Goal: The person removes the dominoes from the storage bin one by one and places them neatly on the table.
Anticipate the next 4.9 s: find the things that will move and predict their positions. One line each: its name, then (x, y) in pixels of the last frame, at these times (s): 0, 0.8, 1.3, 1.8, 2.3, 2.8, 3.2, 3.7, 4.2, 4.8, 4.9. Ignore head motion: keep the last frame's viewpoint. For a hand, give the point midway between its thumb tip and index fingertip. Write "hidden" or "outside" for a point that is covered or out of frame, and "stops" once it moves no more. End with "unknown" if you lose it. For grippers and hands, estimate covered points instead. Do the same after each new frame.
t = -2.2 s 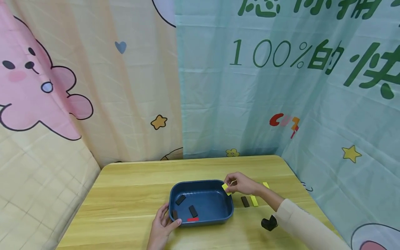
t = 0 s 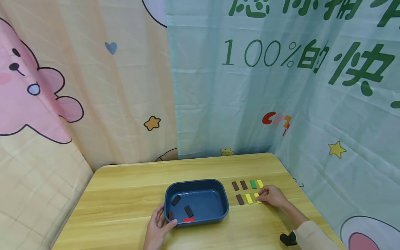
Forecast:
right hand: (258, 199) (251, 189) (234, 183) (219, 180) (201, 184) (189, 192) (184, 198) (185, 208) (187, 213) (186, 210) (185, 209)

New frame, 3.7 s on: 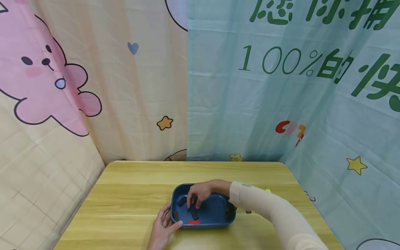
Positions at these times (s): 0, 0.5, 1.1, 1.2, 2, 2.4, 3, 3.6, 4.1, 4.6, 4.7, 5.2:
black domino: (194, 214) (195, 213) (191, 212) (191, 212) (197, 203) (203, 198) (212, 192) (229, 188) (243, 187) (258, 189) (261, 190) (266, 193)
right hand: (191, 210) (193, 215) (192, 212) (191, 211) (196, 205) (202, 200) (213, 193) (229, 190) (243, 189) (260, 192) (261, 193) (266, 197)

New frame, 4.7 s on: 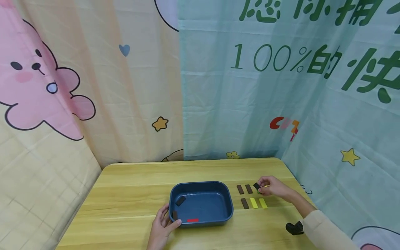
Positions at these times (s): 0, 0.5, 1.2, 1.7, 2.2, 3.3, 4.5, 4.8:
black domino: (257, 186) (262, 190) (267, 195) (270, 201) stops
right hand: (257, 189) (262, 193) (268, 199) (272, 204) (273, 205) (260, 194) (243, 194) (238, 192)

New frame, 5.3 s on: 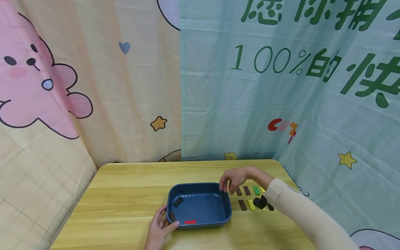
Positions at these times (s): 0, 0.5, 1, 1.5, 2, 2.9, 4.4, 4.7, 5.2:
red domino: (190, 222) (190, 222) (190, 222) (190, 222) (190, 222) (190, 217) (192, 204) (195, 202) (198, 197)
right hand: (224, 193) (212, 195) (199, 201) (191, 210) (185, 220) (187, 219) (192, 206) (194, 204) (197, 199)

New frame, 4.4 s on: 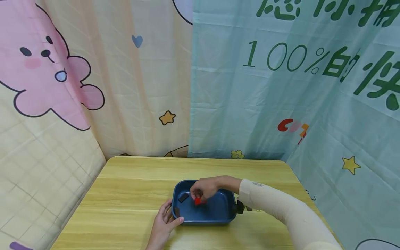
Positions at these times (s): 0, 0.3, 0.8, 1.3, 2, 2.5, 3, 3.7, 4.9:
red domino: (198, 201) (200, 199) (203, 195) (212, 190) (231, 191) (244, 195) (252, 210) (255, 220) (254, 220)
right hand: (197, 202) (199, 201) (202, 196) (210, 193) (230, 193) (242, 196) (251, 210) (253, 221) (248, 206)

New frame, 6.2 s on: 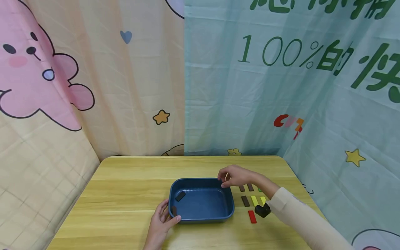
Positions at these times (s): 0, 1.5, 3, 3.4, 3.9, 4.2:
black domino: (180, 196) (180, 196) (183, 199) (184, 198) (188, 194) (191, 189)
right hand: (219, 184) (190, 192) (183, 203) (183, 200) (187, 196) (189, 192)

